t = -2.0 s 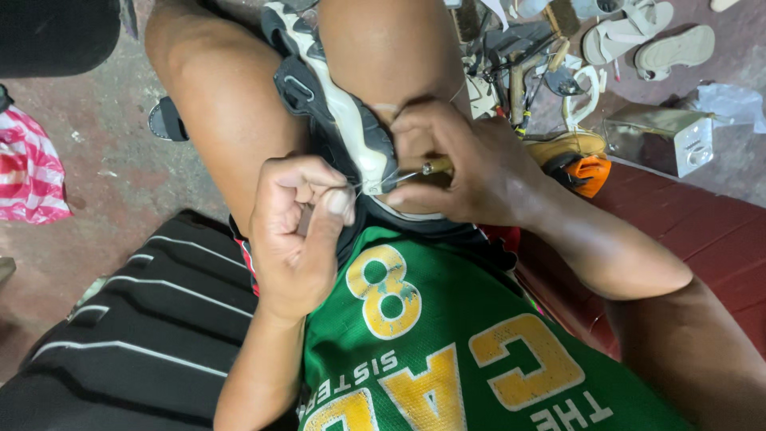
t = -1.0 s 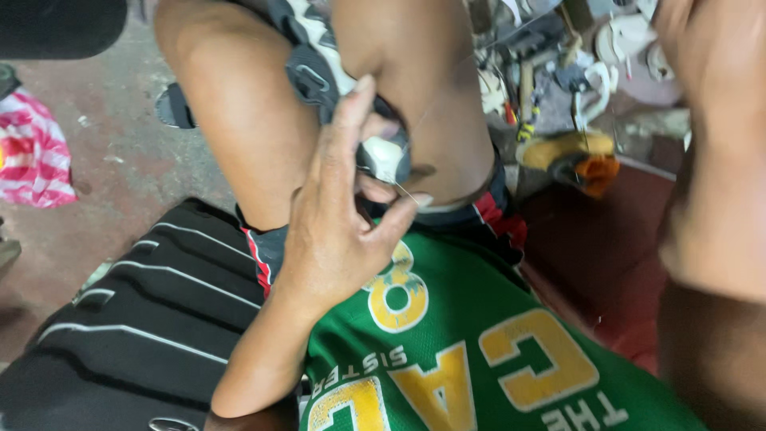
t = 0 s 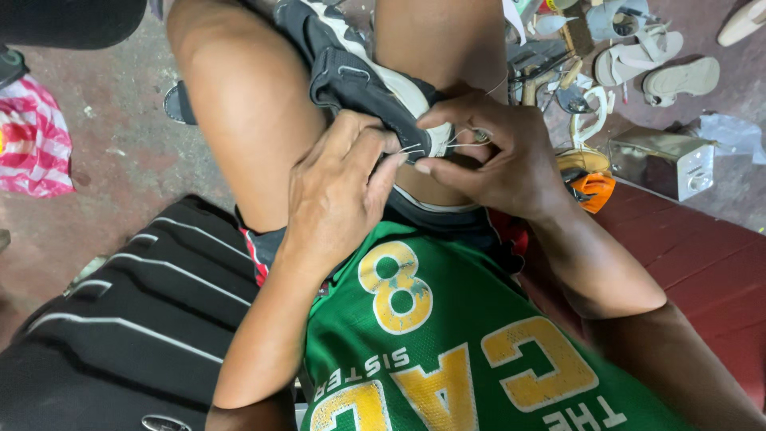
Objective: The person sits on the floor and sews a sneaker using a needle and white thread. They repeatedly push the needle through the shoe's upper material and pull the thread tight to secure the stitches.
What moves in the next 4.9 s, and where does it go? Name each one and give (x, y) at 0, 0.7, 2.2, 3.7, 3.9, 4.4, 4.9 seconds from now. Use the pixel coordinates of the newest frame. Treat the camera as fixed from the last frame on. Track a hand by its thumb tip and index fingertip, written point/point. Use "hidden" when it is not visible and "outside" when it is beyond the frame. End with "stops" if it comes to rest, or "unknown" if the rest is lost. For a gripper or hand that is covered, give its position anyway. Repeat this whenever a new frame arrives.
black sandal with white sole: (365, 81) (369, 76) (362, 85) (370, 83) (365, 85) (371, 80) (383, 87)
sewing awl with brass-colored handle: (476, 138) (463, 144) (437, 146) (451, 101) (442, 96) (454, 77) (465, 121)
white thread: (409, 148) (348, 156) (378, 146) (406, 143) (403, 145) (397, 144) (405, 153)
left hand: (395, 158)/(383, 144) (278, 142)/(248, 198) (353, 139)/(347, 136) (427, 157)/(383, 130) (426, 157)/(381, 132) (427, 155)/(366, 150) (419, 179)/(377, 143)
right hand: (423, 168)/(428, 123) (413, 157)/(421, 119) (393, 180)/(397, 107) (424, 109)/(446, 117) (398, 86)/(428, 97) (416, 65)/(441, 82) (538, 91)/(515, 97)

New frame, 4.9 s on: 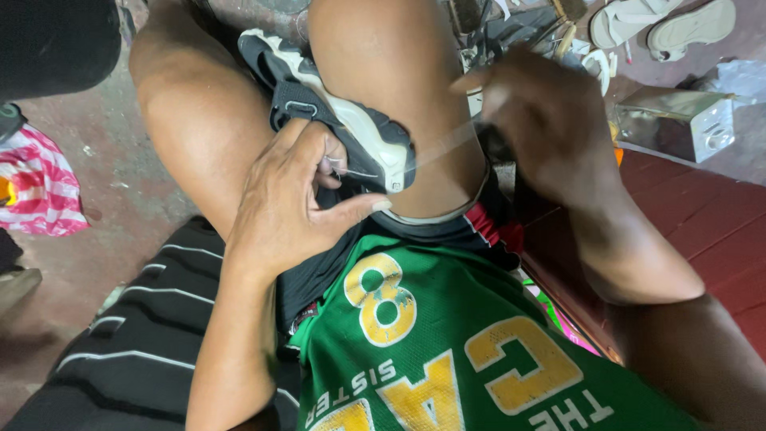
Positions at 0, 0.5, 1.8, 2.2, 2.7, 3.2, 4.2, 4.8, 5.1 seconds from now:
black sandal with white sole: (329, 111) (327, 108) (321, 111) (320, 105) (305, 110) (305, 106) (312, 100) (314, 104) (317, 105)
sewing awl with brass-colored handle: (415, 136) (433, 174) (445, 157) (440, 158) (435, 140) (452, 115) (424, 160) (440, 154) (447, 151)
white thread: (361, 175) (358, 173) (409, 185) (386, 180) (356, 175) (268, 185) (350, 183) (357, 181) (364, 175)
left hand: (382, 198)/(333, 168) (389, 196)/(330, 164) (358, 163)/(342, 151) (361, 160)/(340, 152) (337, 161)/(323, 162) (180, 205)/(172, 194) (320, 170)/(333, 169) (349, 177)/(331, 158) (351, 175)/(332, 157)
right hand: (489, 93)/(467, 102) (449, 170)/(418, 154) (406, 170)/(439, 158) (401, 169)/(430, 157) (397, 157)/(423, 146) (414, 125)/(440, 124) (394, 176)/(413, 159) (395, 175)/(412, 155) (393, 174)/(430, 155)

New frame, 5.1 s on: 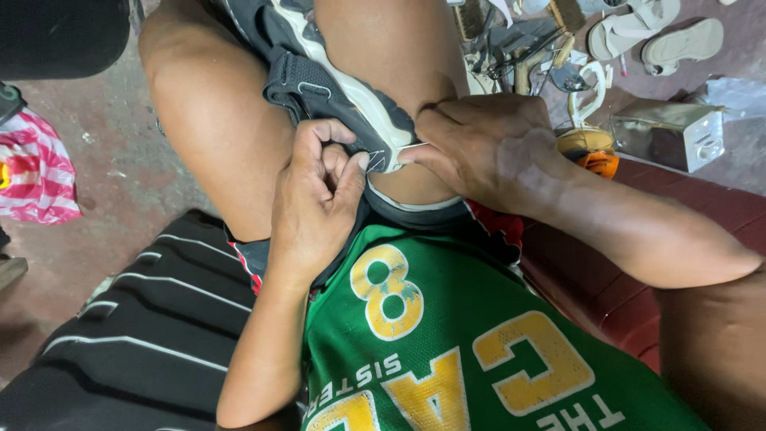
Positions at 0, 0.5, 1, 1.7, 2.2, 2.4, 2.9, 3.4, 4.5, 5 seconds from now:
sewing awl with brass-colored handle: (458, 138) (469, 134) (469, 156) (468, 194) hidden hidden hidden (413, 144) (442, 138) hidden
white thread: (376, 158) (413, 153) (410, 172) (403, 204) (430, 113) (425, 111) (425, 111) (356, 157) (380, 155) (415, 116)
left hand: (362, 158)/(345, 139) (356, 175)/(335, 149) (381, 188)/(375, 178) (415, 218)/(387, 133) (417, 213)/(337, 106) (413, 210)/(323, 100) (346, 187)/(335, 159) (340, 169)/(338, 164) (378, 163)/(364, 156) (360, 164)/(354, 162)
right hand: (404, 158)/(441, 141) (445, 150)/(495, 134) (414, 239)/(437, 204) (422, 229)/(427, 206) (563, 43)/(562, 33) (496, 156)/(477, 142) (375, 209)/(375, 148) (377, 178)/(373, 132) (393, 170)/(393, 120) (426, 228)/(421, 83)

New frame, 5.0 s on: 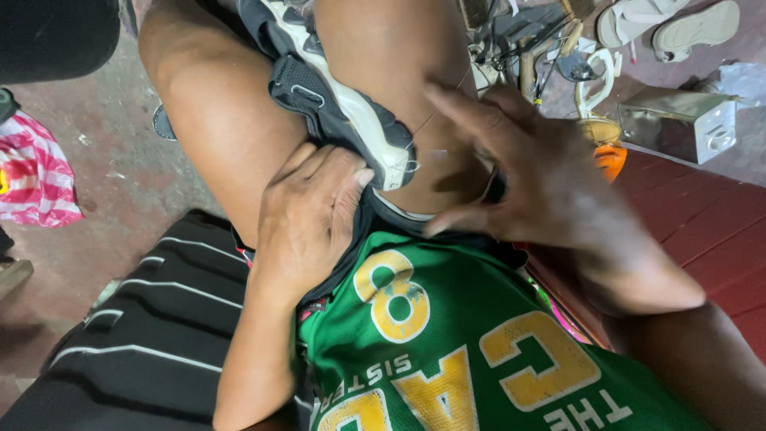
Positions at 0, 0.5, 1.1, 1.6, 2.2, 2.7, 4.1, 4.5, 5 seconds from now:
black sandal with white sole: (333, 93) (344, 90) (344, 92) (316, 101) (337, 97) (343, 95) (331, 103) (336, 101) (329, 105)
sewing awl with brass-colored handle: hidden hidden (476, 143) (389, 123) (405, 94) hidden (458, 147) (447, 145) (445, 126)
white thread: (421, 127) (342, 158) (425, 159) (372, 174) (367, 172) (365, 172) (352, 177) (353, 174) (340, 171)
left hand: (365, 176)/(359, 173) (312, 154)/(306, 161) (381, 178)/(348, 172) (388, 179)/(356, 141) (393, 174)/(339, 176) (392, 190)/(350, 157) (383, 186)/(348, 153) (383, 184)/(343, 156) (381, 183)/(335, 164)
right hand: (432, 239)/(427, 95) (379, 187)/(381, 124) (440, 164)/(453, 140) (349, 129)/(373, 125) (374, 95)/(398, 98) (467, 152)/(442, 133) (418, 159)/(453, 152) (410, 163)/(443, 141) (399, 147)/(434, 127)

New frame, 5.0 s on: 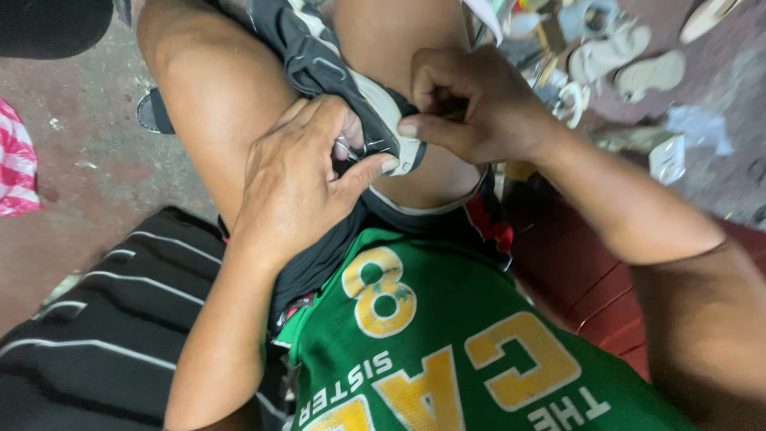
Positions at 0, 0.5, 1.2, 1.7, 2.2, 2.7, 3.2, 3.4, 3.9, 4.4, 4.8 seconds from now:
black sandal with white sole: (341, 81) (338, 84) (339, 80) (339, 69) (339, 82) (336, 84) (336, 79) (339, 80) (339, 80) (357, 87) (354, 83)
sewing awl with brass-colored handle: (449, 113) hidden hidden (451, 125) (457, 125) (462, 126) (468, 149) (441, 169) hidden hidden hidden
white thread: (347, 146) (353, 137) (353, 165) (371, 136) (373, 154) (431, 136) (407, 165) (403, 185) (389, 187) (444, 126) (444, 106)
left hand: (386, 162)/(344, 138) (308, 156)/(291, 156) (265, 199)/(283, 197) (357, 134)/(364, 127) (372, 158)/(359, 151) (365, 156)/(355, 151) (407, 176)/(392, 154) (380, 177)/(380, 171) (390, 208)/(370, 148) (435, 219)/(352, 120) (430, 208)/(339, 102)
right hand: (403, 131)/(438, 112) (428, 94)/(459, 93) (426, 102)/(456, 99) (418, 129)/(432, 121) (411, 156)/(435, 129) (427, 155)/(485, 134) (425, 172)/(490, 152) (419, 208)/(451, 160) (449, 215)/(451, 202) (502, 83)/(504, 73) (463, 180)/(435, 157)

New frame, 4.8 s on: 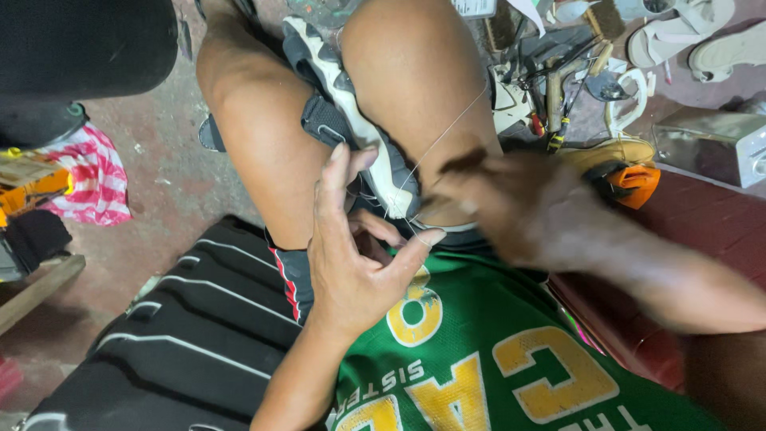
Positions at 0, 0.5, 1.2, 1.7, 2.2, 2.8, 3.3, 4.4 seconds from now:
black sandal with white sole: (351, 123) (345, 117) (351, 112) (346, 116) (351, 112) (346, 112) (322, 110) (342, 107)
sewing awl with brass-colored handle: hidden (419, 200) (430, 176) (430, 182) (439, 172) (452, 156) (382, 132) hidden
white thread: (440, 138) (376, 194) (291, 209) (283, 179) (338, 187) (266, 170) (264, 175) (262, 159)
left hand: (434, 235)/(336, 145) (371, 198)/(358, 192) (179, 215)/(161, 251) (385, 190)/(366, 190) (325, 183)/(309, 217) (383, 187)/(355, 181) (390, 187)/(371, 149) (406, 194)/(358, 179)
right hand: (477, 200)/(446, 179) (393, 221)/(397, 175) (392, 197)/(401, 165) (414, 221)/(407, 140) (390, 211)/(379, 149) (420, 181)/(427, 146) (353, 142)/(376, 139) (481, 121)/(468, 116)

